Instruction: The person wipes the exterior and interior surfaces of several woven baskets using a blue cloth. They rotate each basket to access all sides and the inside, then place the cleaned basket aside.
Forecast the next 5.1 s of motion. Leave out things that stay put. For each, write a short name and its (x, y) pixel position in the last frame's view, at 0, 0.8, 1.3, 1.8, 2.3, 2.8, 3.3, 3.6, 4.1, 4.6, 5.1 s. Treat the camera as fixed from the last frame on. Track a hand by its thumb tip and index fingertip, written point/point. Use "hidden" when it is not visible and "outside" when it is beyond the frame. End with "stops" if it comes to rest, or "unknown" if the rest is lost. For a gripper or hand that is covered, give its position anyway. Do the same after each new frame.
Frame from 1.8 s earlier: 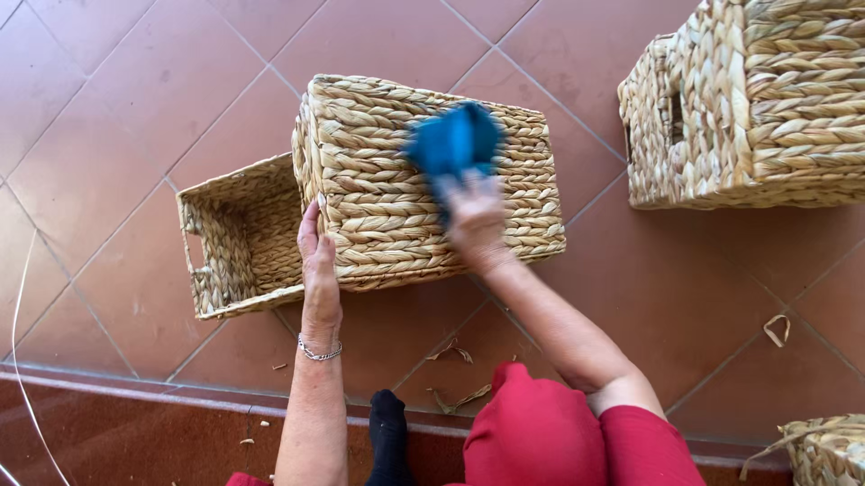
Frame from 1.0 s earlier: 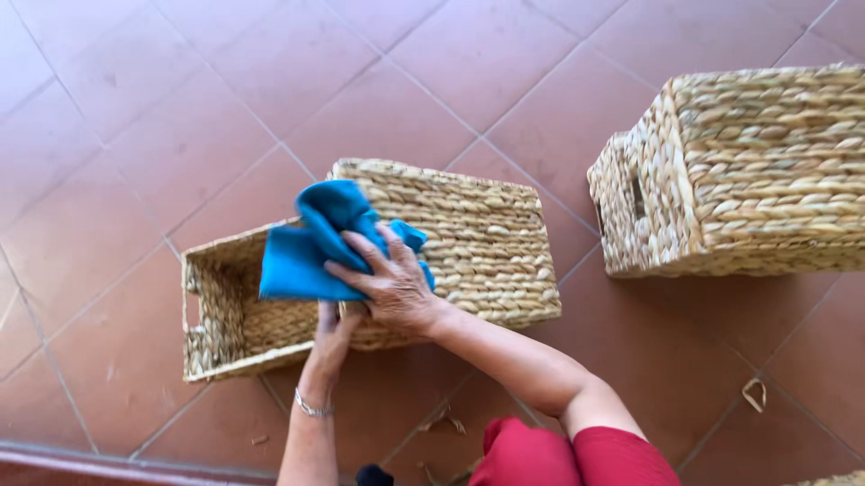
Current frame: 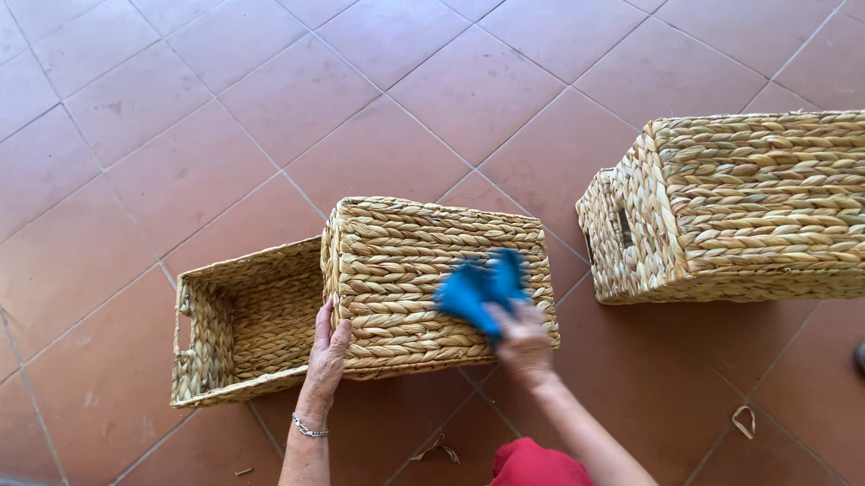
woven rectangular basket with cut-out handles: (435, 286) (435, 285) (438, 267) (427, 267) (431, 268) (425, 275) (456, 261) (477, 253) (472, 254) (486, 267) (489, 270)
blue cloth: (481, 290) (472, 241) (385, 236) (524, 251) (482, 310) (561, 289) (606, 291) (571, 330) (601, 244) (610, 234) (508, 218)
left hand: (346, 323)/(334, 297) (348, 322)/(336, 296) (345, 316)/(334, 288) (341, 314)/(329, 283) (338, 314)/(328, 283) (351, 271)/(328, 243) (385, 324)/(355, 255) (399, 336)/(394, 294) (467, 315)/(429, 252) (444, 335)/(417, 293) (431, 322)/(394, 266)
right hand: (506, 324)/(487, 303) (488, 255)/(478, 233) (417, 269)/(386, 249) (529, 279)/(515, 249) (502, 336)/(486, 315) (550, 289)/(550, 286) (582, 299)/(593, 285) (562, 323)/(568, 313) (578, 264)/(596, 246) (604, 245)/(616, 233) (531, 240)/(512, 207)

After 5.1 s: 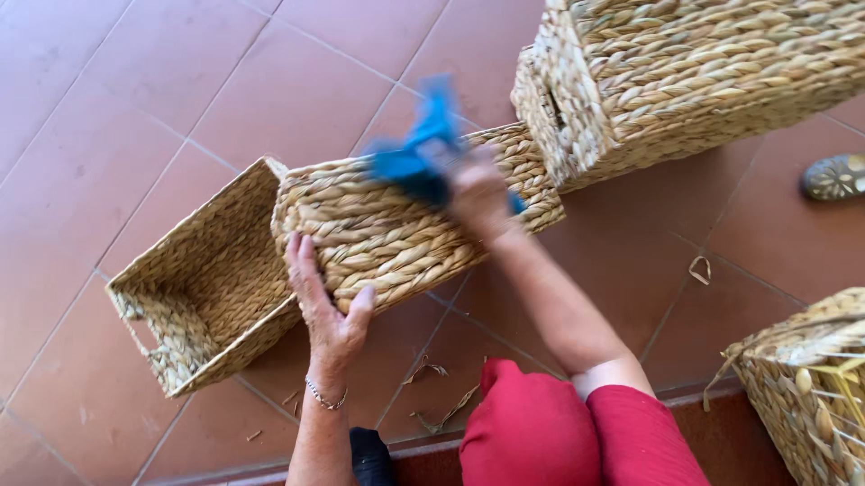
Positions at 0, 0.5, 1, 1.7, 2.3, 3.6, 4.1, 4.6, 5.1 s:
woven rectangular basket with cut-out handles: (412, 219) (417, 210) (396, 228) (410, 219) (415, 216) (417, 258) (422, 264) (437, 250) (432, 275)
blue cloth: (424, 155) (359, 219) (547, 168) (553, 172) (431, 148) (557, 222) (535, 216) (525, 200) (593, 221)
left hand: (367, 289)/(306, 242) (360, 278)/(326, 239) (364, 276)/(309, 230) (409, 274)/(324, 201) (403, 277)/(334, 215) (383, 267)/(314, 220) (393, 278)/(323, 217) (410, 247)/(340, 191) (404, 307)/(342, 234)
right hand: (456, 172)/(424, 142) (408, 259)/(375, 236) (542, 191)/(555, 172) (542, 186)/(550, 169) (455, 166)/(442, 145) (556, 249)/(558, 224) (548, 245)/(541, 217) (510, 225)/(513, 217) (590, 235)/(599, 210)

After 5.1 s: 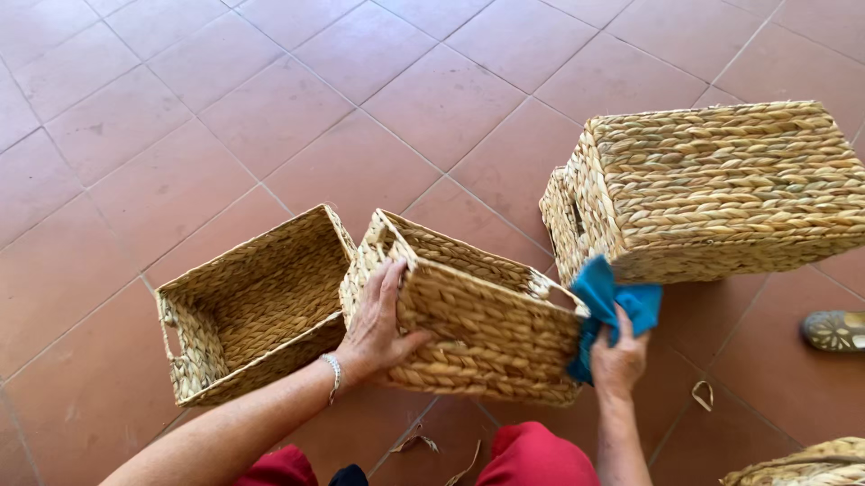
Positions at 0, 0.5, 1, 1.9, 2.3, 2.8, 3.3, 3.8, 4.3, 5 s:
woven rectangular basket with cut-out handles: (462, 311) (474, 333) (470, 303) (434, 271) (437, 267) (449, 279) (475, 275) (477, 291) (502, 288) (487, 276)
blue cloth: (610, 308) (449, 293) (583, 349) (457, 227) (414, 284) (491, 188) (417, 262) (486, 202) (569, 198) (575, 199)
left hand: (430, 335)/(399, 256) (441, 322)/(431, 274) (466, 352)/(460, 313) (431, 346)/(409, 261) (435, 348)/(429, 273) (471, 358)/(449, 274) (503, 368)/(498, 302) (489, 358)/(497, 305) (498, 370)/(516, 323) (474, 361)/(491, 312)
right hand: (606, 321)/(617, 299) (473, 322)/(464, 293) (583, 361)/(590, 356) (477, 234)/(457, 215) (434, 307)/(405, 279) (493, 174)/(479, 156) (444, 285)/(413, 281) (484, 225)/(476, 201) (553, 197)/(556, 170) (563, 198)/(566, 178)

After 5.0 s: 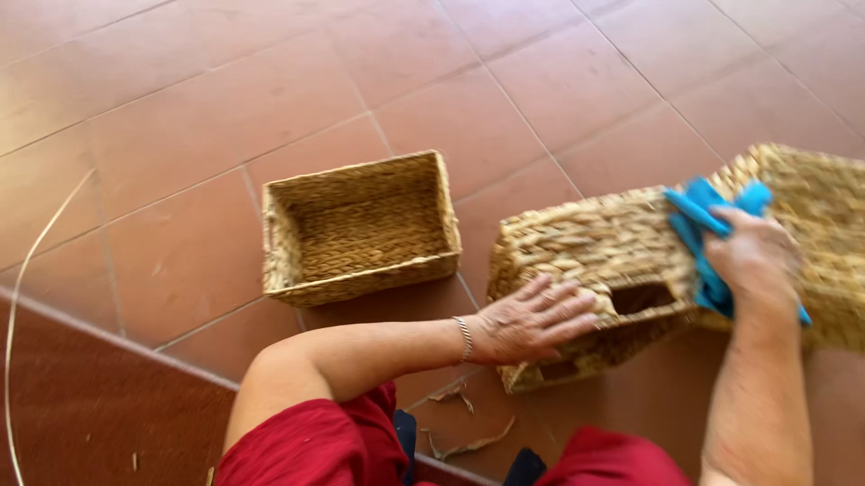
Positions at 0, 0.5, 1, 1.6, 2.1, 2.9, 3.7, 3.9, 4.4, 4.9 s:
woven rectangular basket with cut-out handles: (595, 281) (618, 271) (563, 260) (598, 265) (575, 247) (555, 240) (542, 235) (542, 229) (538, 239) (526, 268)
blue cloth: (714, 229) (700, 209) (639, 318) (721, 269) (699, 276) (679, 257) (647, 306) (645, 314) (637, 319) (650, 309)
left hand: (550, 359)/(590, 318) (552, 318)/(600, 286) (561, 270)/(583, 223) (554, 243)/(579, 233) (548, 280)/(537, 267) (552, 259)/(521, 256) (559, 239)/(566, 202) (548, 238)/(557, 199) (542, 246)/(549, 210) (466, 276)/(459, 215)
right hand: (699, 225)/(710, 205) (694, 212)/(691, 201) (640, 311)/(652, 301) (696, 283)/(721, 265) (688, 286)/(714, 262) (660, 278)/(690, 244) (625, 321)/(656, 297) (623, 330)/(652, 308) (619, 332)/(643, 312) (640, 311)/(643, 277)

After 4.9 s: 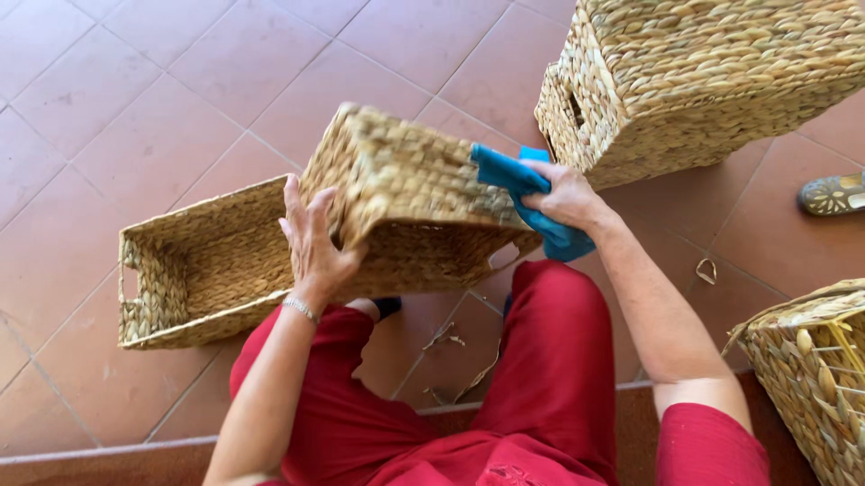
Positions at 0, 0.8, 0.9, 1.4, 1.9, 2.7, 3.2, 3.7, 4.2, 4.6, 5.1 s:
woven rectangular basket with cut-out handles: (412, 205) (401, 217) (410, 215) (404, 218) (407, 213) (434, 216) (423, 212) (413, 208) (399, 233) (399, 249) (393, 251)
blue cloth: (530, 192) (491, 186) (414, 177) (526, 196) (440, 178) (457, 185) (405, 198) (523, 220) (428, 208) (499, 211) (510, 190)
left hand: (366, 237)/(327, 184) (364, 255)/(337, 201) (366, 252)/(336, 199) (353, 256)/(322, 212) (353, 262)/(322, 217) (370, 261)/(343, 199) unknown
right hand: (522, 197)/(514, 168) (484, 193)/(493, 184) (416, 205)/(417, 183) (510, 189)/(513, 176) (456, 210)/(438, 190) (469, 214)/(460, 187) (404, 244)/(398, 218) (507, 230)/(514, 215) (446, 231)/(435, 213) (486, 217)/(492, 197) (507, 188)/(511, 174)

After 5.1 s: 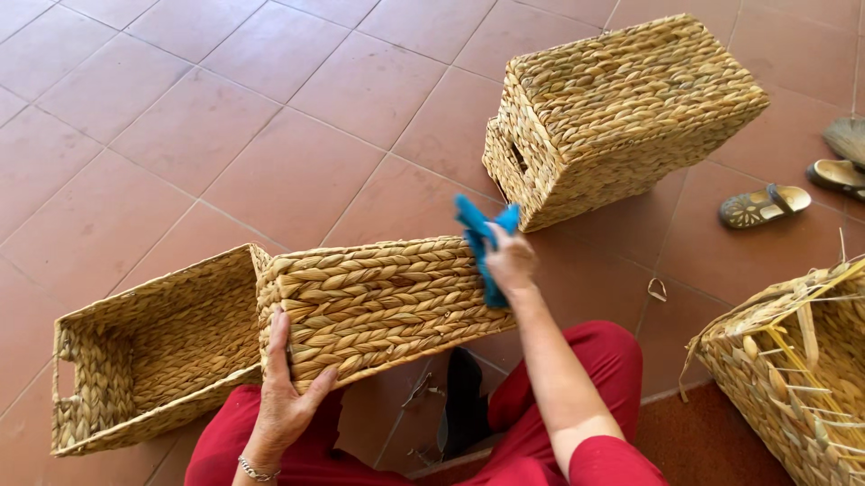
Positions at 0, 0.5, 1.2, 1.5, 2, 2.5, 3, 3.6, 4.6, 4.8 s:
woven rectangular basket with cut-out handles: (381, 311) (387, 294) (404, 321) (402, 324) (398, 322) (377, 279) (380, 292) (393, 286) stops
blue cloth: (485, 239) (332, 330) (445, 248) (443, 259) (526, 272) (528, 277) (494, 271) (426, 255) (444, 243) (323, 282)
left hand: (334, 368)/(285, 312) (341, 348)/(276, 299) (370, 384)/(325, 314) (347, 371)/(306, 316) (332, 306)/(270, 269) (338, 323)/(291, 261) (358, 337)/(294, 308) (364, 345)/(300, 307) stops
right hand: (483, 238)/(485, 224) (378, 344)/(344, 327) (451, 254)/(449, 241) (441, 263)/(439, 252) (520, 263)/(522, 264) (526, 265)/(523, 268) (481, 282)/(490, 267) (444, 268)/(426, 253) (435, 254)/(431, 240) (353, 306)/(331, 299)

